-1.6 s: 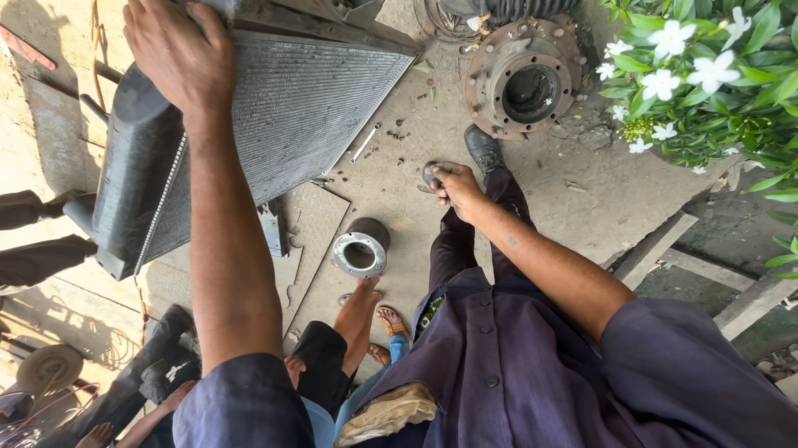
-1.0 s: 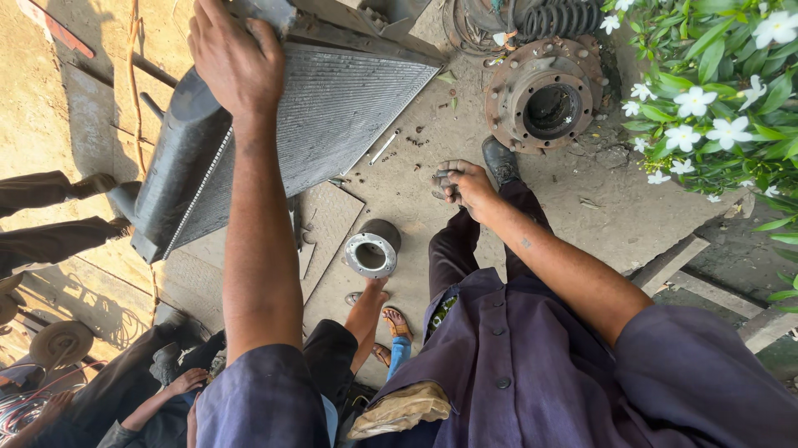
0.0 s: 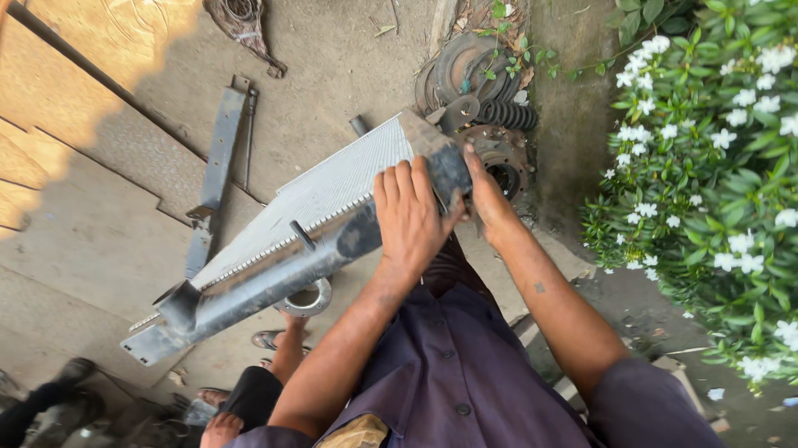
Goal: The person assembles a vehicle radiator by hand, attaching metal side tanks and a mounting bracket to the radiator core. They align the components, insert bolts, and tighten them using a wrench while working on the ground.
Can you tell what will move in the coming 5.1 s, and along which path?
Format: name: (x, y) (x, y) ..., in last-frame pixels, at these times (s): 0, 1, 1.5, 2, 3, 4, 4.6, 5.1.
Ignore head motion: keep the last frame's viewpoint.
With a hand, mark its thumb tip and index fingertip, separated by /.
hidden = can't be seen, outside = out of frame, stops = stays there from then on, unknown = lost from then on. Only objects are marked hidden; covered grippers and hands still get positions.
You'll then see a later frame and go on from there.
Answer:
silver radiator core with black tanks: (312, 224) (312, 197) (316, 185) (311, 189) (306, 193) (311, 198) (317, 179) (320, 178)
rusty metal side bracket with mounting eye: (436, 143) (440, 160) (444, 166) (440, 162) (438, 157) (437, 154) (449, 164) (474, 146)
left hand: (459, 197)/(416, 155) (452, 215)/(438, 195) (449, 213)/(441, 198) (445, 211)/(438, 198) (446, 210)/(438, 196) (445, 223)/(439, 193) (437, 214)/(431, 185) (437, 217)/(433, 181)
right hand: (472, 152)/(448, 159) (473, 168)/(457, 192) (468, 179)/(456, 210) (463, 175)/(451, 206) (452, 163)/(445, 190) (446, 158)/(438, 181) (453, 150)/(443, 174) (491, 128)/(480, 155)

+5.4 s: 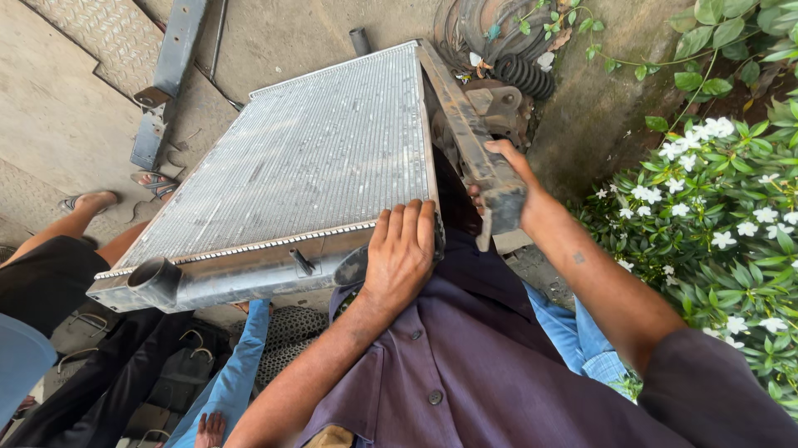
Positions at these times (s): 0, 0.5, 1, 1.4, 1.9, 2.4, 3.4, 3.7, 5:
silver radiator core with black tanks: (309, 164) (310, 176) (293, 186) (274, 197) (189, 265) (171, 312) (192, 430) (237, 323) (256, 241)
rusty metal side bracket with mounting eye: (468, 131) (444, 140) (435, 141) (422, 146) (330, 163) (211, 178) (109, 405) (160, 262) (253, 165)
left hand: (424, 232)/(425, 197) (426, 236)/(435, 193) (437, 233)/(437, 196) (428, 233)/(430, 197) (317, 248)/(255, 209) (221, 267)/(103, 275) (182, 390)/(106, 422) (200, 384)/(123, 419) (213, 423)/(212, 435)
right hand: (491, 143)/(469, 167) (454, 152)/(434, 167) (463, 149)/(437, 157) (452, 133)/(419, 135) (350, 94)/(323, 123) (216, 96)/(238, 124) (206, 117)/(238, 155) (119, 122)/(134, 146) (124, 115)/(164, 115)

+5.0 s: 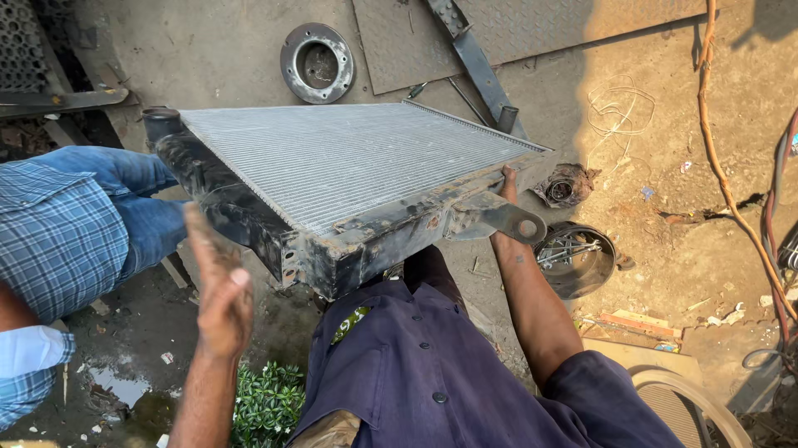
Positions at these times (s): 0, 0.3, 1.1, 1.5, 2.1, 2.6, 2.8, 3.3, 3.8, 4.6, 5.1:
silver radiator core with black tanks: (349, 162) (351, 177) (322, 201) (301, 205) (293, 203) (287, 202) (292, 199) (297, 207) (302, 187) (358, 171) (394, 159)
rusty metal side bracket with mounting eye: (430, 218) (417, 227) (394, 225) (367, 232) (341, 238) (330, 233) (332, 233) (333, 238) (331, 222) (366, 203) (394, 199)
left hand: (268, 266)/(191, 200) (246, 243)/(230, 234) (229, 297)/(250, 292) (223, 304)/(245, 299) (213, 297)/(228, 295) (208, 289)/(226, 291) (208, 288)/(224, 290) (187, 288)/(208, 289) (287, 277)/(243, 252) (280, 292)/(258, 255) (368, 190)/(359, 170)
right hand: (505, 166)/(484, 161) (492, 165)/(474, 162) (436, 163)/(424, 168) (390, 187)/(393, 197) (349, 212)/(356, 223) (322, 213)/(334, 232) (328, 213)/(341, 235) (319, 220)/(330, 239) (303, 219)/(327, 226) (388, 179)/(395, 191) (399, 189)/(407, 199)

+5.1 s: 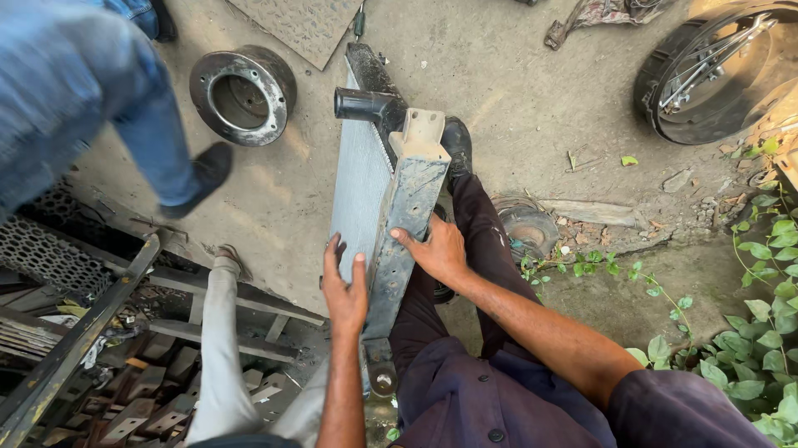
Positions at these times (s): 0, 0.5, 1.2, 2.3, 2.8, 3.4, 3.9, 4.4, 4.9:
silver radiator core with black tanks: (362, 199) (357, 176) (335, 179) (316, 230) (335, 196) (380, 156) (412, 184) (411, 181) (404, 173)
rusty metal side bracket with mounting eye: (397, 243) (410, 212) (405, 237) (393, 264) (406, 237) (392, 232) (383, 231) (385, 228) (396, 223)
left hand: (359, 257)/(335, 237) (432, 156)/(407, 111) (356, 175)/(351, 161) (424, 275)/(380, 250) (418, 274)/(374, 245) (408, 282)/(363, 251) (407, 288)/(359, 253) (409, 283)/(364, 248) (415, 275)/(367, 247)
right hand: (391, 233)/(414, 222) (396, 236)/(415, 221) (408, 225)/(429, 203) (418, 167)/(462, 155) (479, 148)/(475, 175) (440, 169)/(433, 159) (436, 175)/(432, 155) stops

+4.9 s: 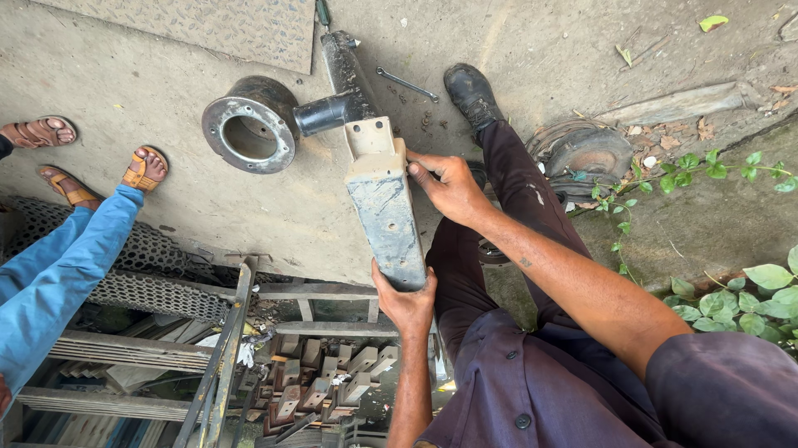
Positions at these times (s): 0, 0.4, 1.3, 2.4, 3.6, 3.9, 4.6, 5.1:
silver radiator core with black tanks: (380, 174) (366, 163) (369, 226) (379, 235) (377, 237) (383, 241) (403, 239) (403, 239)
rusty metal side bracket with mounting eye: (389, 227) (394, 224) (398, 287) (408, 302) (424, 292) (431, 290) (442, 297) (435, 299)
left hand: (430, 269)/(373, 255) (429, 264)/(375, 255) (434, 270)/(384, 257) (418, 265)/(380, 255) (410, 252)/(382, 255) (425, 267)/(389, 262) (439, 279)/(408, 265) (441, 278)/(412, 262)
right hand: (408, 170)/(402, 151) (419, 157)/(402, 161) (401, 152)/(416, 157) (378, 164)/(407, 126) (364, 223)/(400, 204) (371, 216)/(398, 205) (383, 201)/(415, 169) (381, 205)/(411, 183)

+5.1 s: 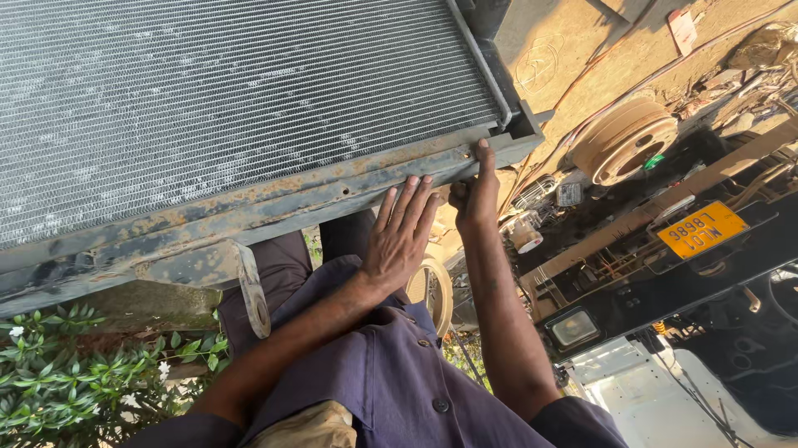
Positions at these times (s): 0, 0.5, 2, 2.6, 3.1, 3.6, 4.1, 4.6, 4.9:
rusty metal side bracket with mounting eye: (262, 214) (261, 220) (278, 232) (209, 363) hidden hidden hidden outside outside
left hand: (424, 223)/(434, 193) (409, 231)/(397, 191) (53, 264)/(77, 263) outside unknown
right hand: (485, 145)/(464, 147) (481, 144)/(461, 149) (489, 163)/(474, 169) (585, 231)/(541, 227) (604, 251)/(512, 263) (516, 353)/(424, 424) unknown

